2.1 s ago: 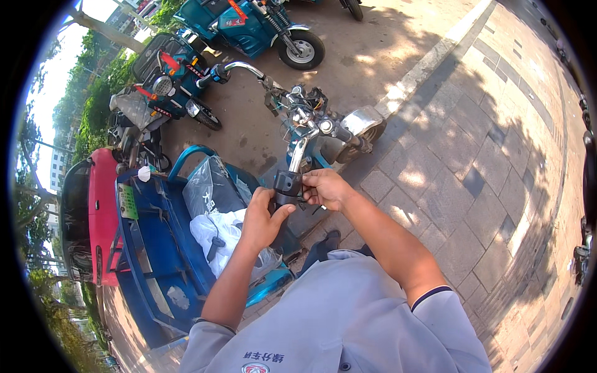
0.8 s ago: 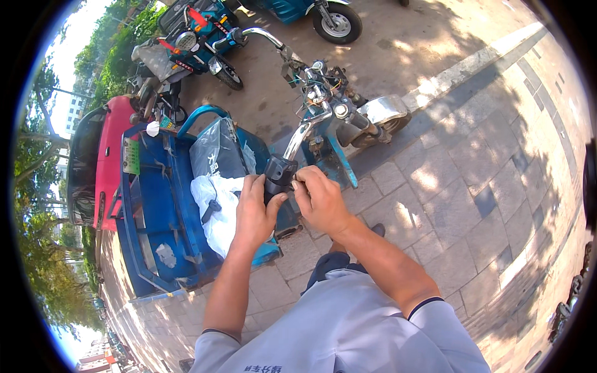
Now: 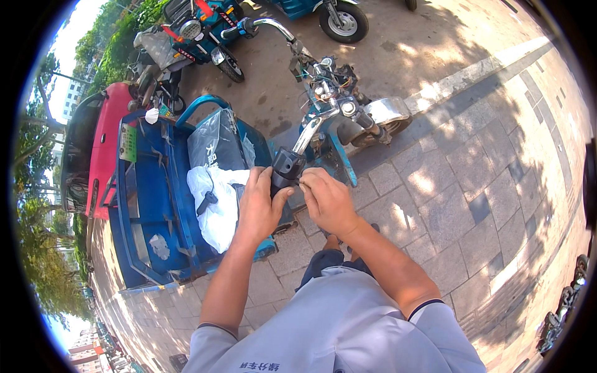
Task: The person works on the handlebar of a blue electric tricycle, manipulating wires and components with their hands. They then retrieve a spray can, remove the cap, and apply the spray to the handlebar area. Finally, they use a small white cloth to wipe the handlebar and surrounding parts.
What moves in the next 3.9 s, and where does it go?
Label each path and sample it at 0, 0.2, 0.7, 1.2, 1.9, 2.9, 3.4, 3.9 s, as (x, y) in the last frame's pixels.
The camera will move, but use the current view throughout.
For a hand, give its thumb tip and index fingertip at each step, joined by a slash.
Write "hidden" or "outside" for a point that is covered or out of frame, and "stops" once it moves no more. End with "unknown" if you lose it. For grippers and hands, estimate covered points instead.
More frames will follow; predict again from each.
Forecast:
right hand: (305, 187)/(305, 179) (301, 194)/(300, 186) (302, 193)/(302, 185) (321, 170)/(322, 167) (307, 176)/(311, 171) (310, 170)/(312, 168) (312, 164)/(310, 162) (313, 154)/(311, 155)

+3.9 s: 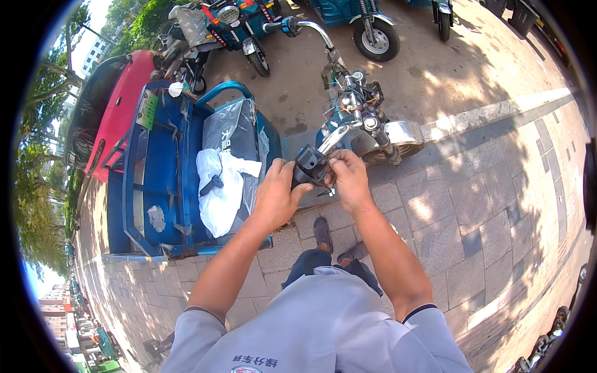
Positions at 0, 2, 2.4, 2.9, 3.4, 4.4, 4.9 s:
short black throttle cable with white connector: (327, 190) (317, 188) (341, 209) (364, 201) (344, 173) hidden hidden
left hand: (309, 187)/(293, 164) (229, 203)/(230, 197) (244, 239)/(241, 231) (280, 269)/(279, 263) (327, 306)/(326, 307) (432, 327)/(430, 329) (413, 321)/(416, 319)
right hand: (333, 158)/(330, 158) (321, 188)/(328, 184) (337, 200)/(338, 201) (357, 198)/(357, 199) (334, 184)/(336, 184) (378, 223)/(373, 216) (320, 232)/(316, 230)

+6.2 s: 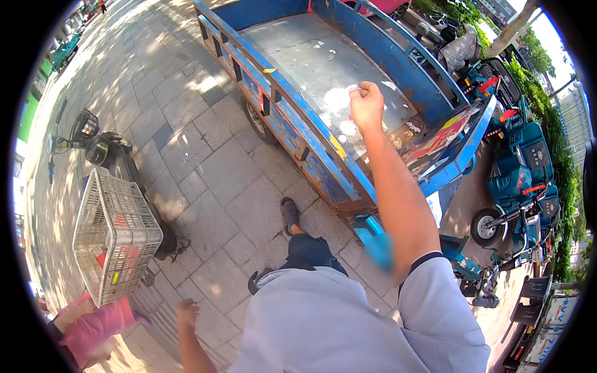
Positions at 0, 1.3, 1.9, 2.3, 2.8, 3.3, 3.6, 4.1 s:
white spray can with blue and orange label: hidden (284, 63) (235, 310) (299, 336) (308, 372) outside outside outside
left hand: (194, 306)/(193, 300) (214, 240)/(192, 225) (250, 315)/(222, 307) (309, 340)/(283, 333) (315, 372)/(293, 370) outside outside outside
right hand: (351, 95)/(361, 89) (304, 66)/(307, 41) (232, 312)/(231, 292) (297, 337)/(311, 321) outside/(317, 364) outside outside outside

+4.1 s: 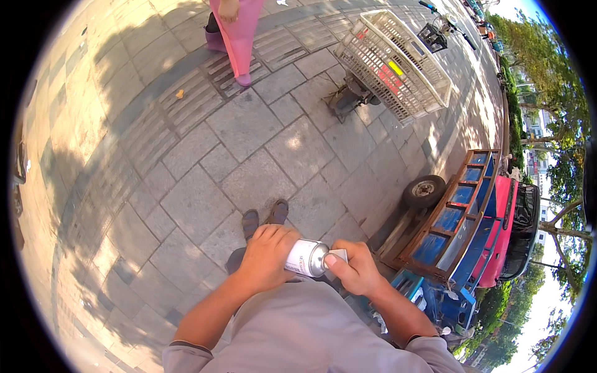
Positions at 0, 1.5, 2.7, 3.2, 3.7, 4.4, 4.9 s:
white spray can with blue and orange label: (305, 257) (310, 259) (302, 234) (335, 113) (368, 58) (453, 162) (470, 187)
left hand: (294, 270)/(300, 237) (296, 273)/(304, 241) (290, 247)/(298, 215) (326, 132)/(325, 114) (366, 72)/(366, 60) (430, 121)/(434, 109) (446, 108)/(448, 96)
right hand: (325, 258)/(334, 266) (322, 264)/(340, 265) (316, 240)/(340, 235) (349, 107)/(360, 119) (361, 56)/(377, 51) (448, 161)/(459, 166) (469, 187)/(475, 194)

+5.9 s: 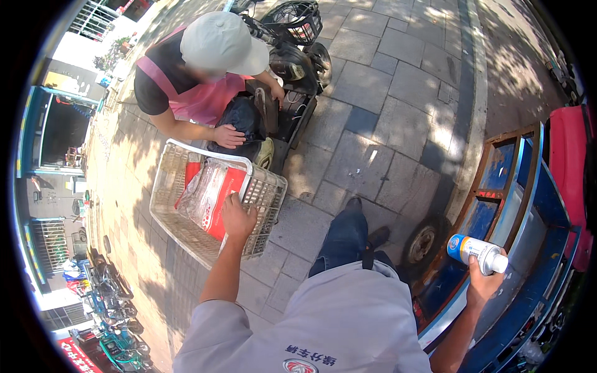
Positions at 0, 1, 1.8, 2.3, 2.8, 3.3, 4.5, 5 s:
white spray can with blue and orange label: (474, 253) (426, 96) (417, 73) (412, 73) stops
left hand: (252, 207)/(236, 195) (253, 219)/(237, 212) (261, 225)/(235, 222) stops
right hand: (473, 258)/(496, 245) (428, 109)/(434, 81) (423, 84)/(418, 58) (418, 84)/(411, 58) stops

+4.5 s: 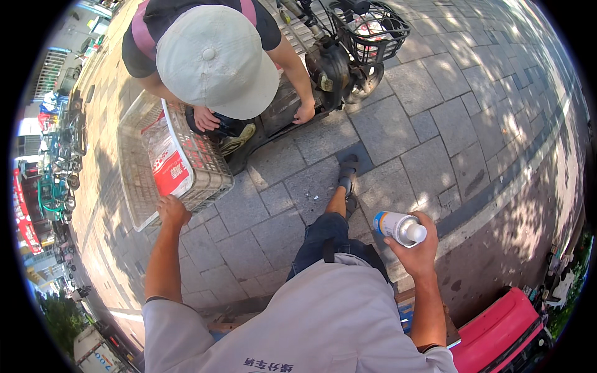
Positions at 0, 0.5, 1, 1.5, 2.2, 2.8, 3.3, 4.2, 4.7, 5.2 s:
white spray can with blue and orange label: (398, 228) (396, 228) (396, 228) (393, 229) (396, 236) (428, 223) (460, 162) (516, 185) (513, 186) (485, 179)
left hand: (185, 214)/(168, 200) (186, 214)/(167, 200) (186, 214)/(167, 200) (186, 215)/(168, 200) (178, 214)/(164, 199) (178, 221)/(162, 205) (303, 191)/(292, 184) (361, 235)/(347, 237) (375, 233)/(361, 237) (343, 239)/(335, 243)
right hand: (389, 242)/(414, 215) (389, 242)/(413, 215) (387, 241)/(411, 215) (385, 243)/(408, 218) (386, 249)/(412, 226) (417, 236)/(443, 215) (452, 178)/(471, 154) (510, 195)/(522, 176) (507, 198)/(520, 176) (482, 196)/(493, 164)

